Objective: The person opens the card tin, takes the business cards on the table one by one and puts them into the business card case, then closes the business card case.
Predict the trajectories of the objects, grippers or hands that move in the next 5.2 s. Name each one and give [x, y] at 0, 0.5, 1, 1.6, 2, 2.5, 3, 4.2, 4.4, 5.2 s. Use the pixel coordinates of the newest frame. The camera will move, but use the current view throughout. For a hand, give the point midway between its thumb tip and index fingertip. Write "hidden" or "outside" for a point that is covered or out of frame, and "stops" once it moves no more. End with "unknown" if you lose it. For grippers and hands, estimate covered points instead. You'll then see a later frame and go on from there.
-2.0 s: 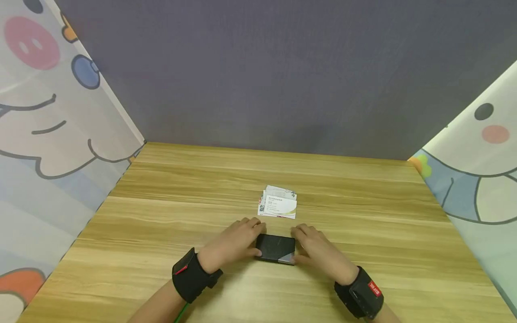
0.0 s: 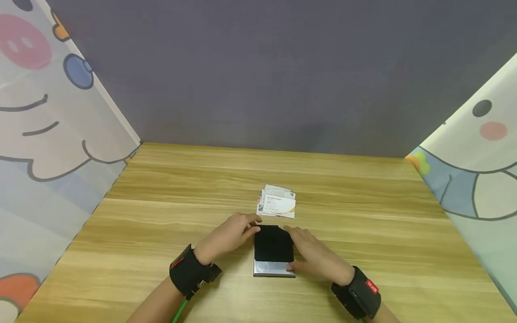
white business card with gold curve and QR code: [276, 206] [276, 206] [276, 206] [276, 206] [276, 206] [278, 206] [282, 208] [276, 242] [276, 248] [274, 257]
left hand: [260, 232] [257, 243] [256, 246] stops
right hand: [286, 252] [286, 251] [286, 251] [292, 214] [290, 212] [292, 211] [296, 207] [286, 240] [285, 244] [280, 258]

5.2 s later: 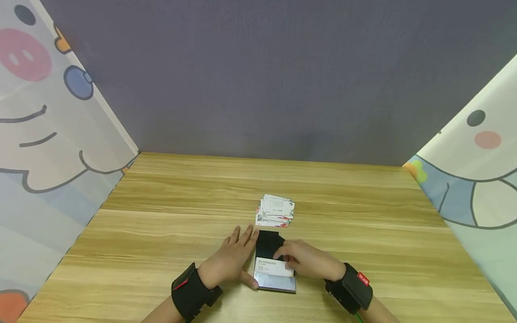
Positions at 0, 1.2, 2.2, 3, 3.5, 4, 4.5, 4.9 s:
right hand: [279, 269] [283, 244] [287, 209] [286, 210] [286, 209] [286, 209] stops

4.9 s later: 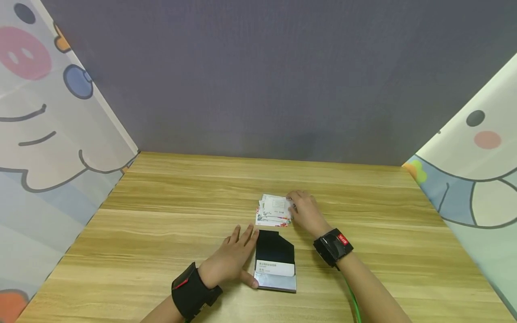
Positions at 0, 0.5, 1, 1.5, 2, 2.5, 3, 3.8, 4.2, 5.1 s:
white business card with floral corners: [277, 208] [280, 208] [279, 214] [279, 232] [277, 245] [276, 248] [275, 255] [274, 265] stops
right hand: [289, 206] [294, 204] [293, 212] [291, 228] [289, 240] [288, 242] [286, 248] [279, 264] [277, 270] [278, 247]

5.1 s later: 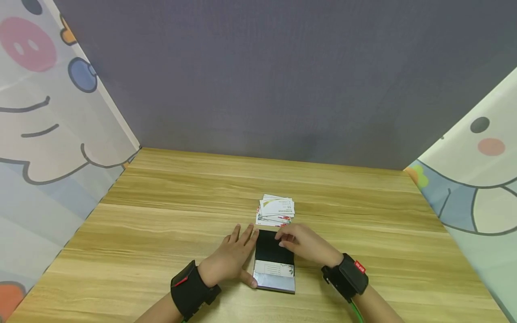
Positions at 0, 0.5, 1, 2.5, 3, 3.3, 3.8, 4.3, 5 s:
white business card with gold swoosh: [278, 207] [278, 207] [278, 207] [278, 207] [278, 208] [277, 210] [278, 214] [277, 225] [275, 245]
right hand: [278, 247] [284, 229] [288, 211] [286, 210] [287, 210] [289, 207] [291, 212] [289, 222] [287, 242]

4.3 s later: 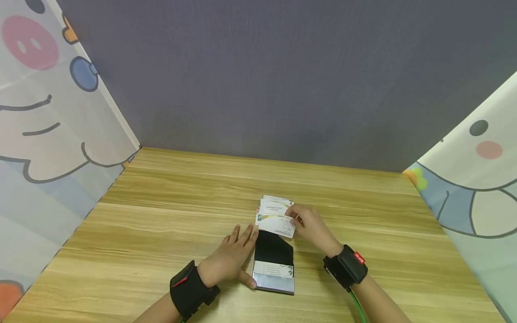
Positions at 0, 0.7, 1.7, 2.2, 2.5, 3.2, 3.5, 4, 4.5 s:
white business card with gold swoosh: [277, 225] [275, 246] [274, 261] [273, 264] [273, 266] stops
right hand: [289, 223] [287, 243] [283, 257] [282, 263] unknown

